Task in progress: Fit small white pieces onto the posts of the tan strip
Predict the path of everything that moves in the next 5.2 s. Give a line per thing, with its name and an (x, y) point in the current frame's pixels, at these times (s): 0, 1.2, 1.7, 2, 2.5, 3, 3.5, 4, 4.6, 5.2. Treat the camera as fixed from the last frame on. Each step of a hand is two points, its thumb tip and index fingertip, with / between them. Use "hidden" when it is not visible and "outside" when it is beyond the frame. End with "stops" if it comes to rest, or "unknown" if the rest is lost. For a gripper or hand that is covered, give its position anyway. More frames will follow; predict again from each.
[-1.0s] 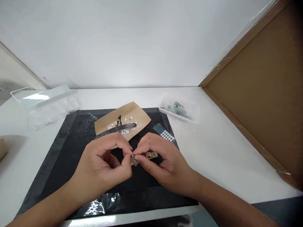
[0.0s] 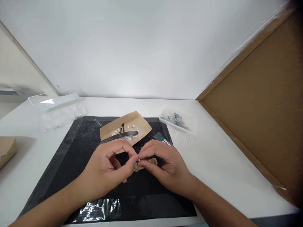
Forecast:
small white adhesive dot: (138, 160) (146, 150) (150, 152) (153, 154) (156, 162) stops
left hand: (137, 158)/(137, 162) (115, 129)/(117, 130) (112, 126)/(113, 125) (119, 131)/(121, 126) (143, 180)/(140, 160) (139, 167)/(138, 162) (137, 166)/(138, 162) (137, 166)/(138, 161) (137, 160)/(136, 159) (118, 138)/(133, 130)
right hand: (139, 162)/(138, 161) (148, 152)/(147, 153) (151, 154)/(152, 154) (154, 154)/(154, 155) (157, 163)/(157, 164) (159, 163)/(158, 163) (159, 161)/(158, 162) (159, 162)/(158, 163) (165, 137)/(167, 139) (188, 119)/(178, 112)

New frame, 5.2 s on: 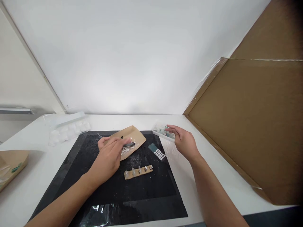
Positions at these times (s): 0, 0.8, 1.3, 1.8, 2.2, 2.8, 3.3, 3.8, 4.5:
clear artificial nail tip: hidden hidden hidden hidden (176, 128) (168, 129) (140, 157) (139, 158) (140, 151)
left hand: (120, 147)/(131, 140) (124, 150)/(128, 138) (124, 152)/(127, 139) (123, 151)/(128, 140) (123, 151)/(126, 140) (124, 152)/(127, 142) (132, 163)/(138, 157) (134, 159)/(138, 162) (120, 144)/(122, 140)
right hand: (174, 131)/(167, 125) (181, 126)/(176, 124) (169, 131)/(166, 129) (170, 132)/(167, 132) (175, 127)/(175, 127) (170, 126)/(170, 122) (139, 156)/(141, 155) (139, 157)/(142, 158) (142, 151)/(141, 152)

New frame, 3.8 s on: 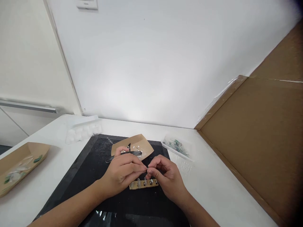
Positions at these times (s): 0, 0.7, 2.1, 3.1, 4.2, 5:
black nail file: (127, 153) (130, 154) (131, 143) (132, 152) (131, 150) (132, 150)
clear artificial nail tip: (147, 169) (148, 161) (142, 151) (141, 149) (137, 150) (138, 148)
left hand: (141, 168)/(146, 172) (128, 150)/(131, 148) (130, 144)/(135, 146) (135, 156)/(139, 159) (134, 153)/(139, 156) (134, 152)/(137, 159)
right hand: (147, 167)/(150, 170) (150, 161)/(148, 163) (144, 151)/(146, 154) (144, 149)/(144, 153) (142, 148)/(144, 156) (141, 146)/(143, 155)

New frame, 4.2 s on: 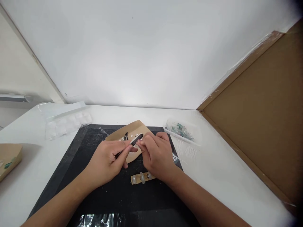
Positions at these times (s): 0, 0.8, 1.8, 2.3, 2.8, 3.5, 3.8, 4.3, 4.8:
black nail file: (130, 146) (131, 145) (128, 142) (129, 142) (131, 140) (125, 136) (127, 138) (129, 143) (128, 143)
clear artificial nail tip: (137, 143) (138, 140) (136, 139) (134, 142) (144, 136) (139, 139) (137, 143) (139, 139) (140, 141)
left hand: (133, 147)/(139, 148) (133, 146)/(138, 153) (131, 144)/(136, 153) (132, 144)/(134, 154) (130, 142)/(130, 152) (126, 138)/(131, 132) (131, 142)/(134, 135) (133, 145)/(136, 147) (132, 144)/(135, 142)
right hand: (142, 139)/(146, 149) (141, 138)/(145, 148) (141, 138)/(144, 147) (139, 138)/(141, 147) (145, 135)/(145, 137) (141, 140)/(144, 137) (138, 145)/(140, 139) (143, 138)/(142, 139) (143, 139)/(142, 142)

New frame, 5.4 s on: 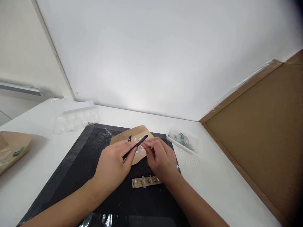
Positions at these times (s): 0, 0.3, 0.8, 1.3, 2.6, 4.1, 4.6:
black nail file: (135, 146) (136, 147) (134, 147) (134, 147) (129, 141) (124, 136) (126, 139)
clear artificial nail tip: (143, 143) (144, 141) (139, 143) (138, 142) (152, 138) (154, 137) (150, 139)
left hand: (136, 148)/(140, 145) (136, 149)/(142, 144) (135, 147)/(139, 144) (135, 148)/(139, 148) (133, 143)/(134, 131) (126, 134)/(126, 133) (129, 140)/(131, 134)
right hand: (144, 144)/(144, 147) (146, 140)/(149, 143) (141, 141)/(143, 146) (141, 140)/(143, 146) (153, 137)/(155, 143) (155, 136)/(156, 138) (152, 139)/(153, 140)

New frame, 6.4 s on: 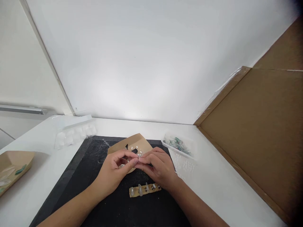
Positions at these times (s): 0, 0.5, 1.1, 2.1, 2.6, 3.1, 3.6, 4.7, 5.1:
clear artificial nail tip: (138, 160) (139, 162) (138, 163) (142, 166) (164, 185) (162, 184) stops
left hand: (138, 158)/(138, 159) (139, 161)/(137, 160) (139, 163)/(135, 162) (141, 166)/(139, 164) (144, 182)/(151, 179) (146, 188)/(152, 188) stops
right hand: (137, 164)/(140, 164) (136, 165)/(143, 165) (136, 165)/(140, 161) (140, 176)/(142, 162) (163, 200)/(162, 181) (162, 195)/(159, 179) stops

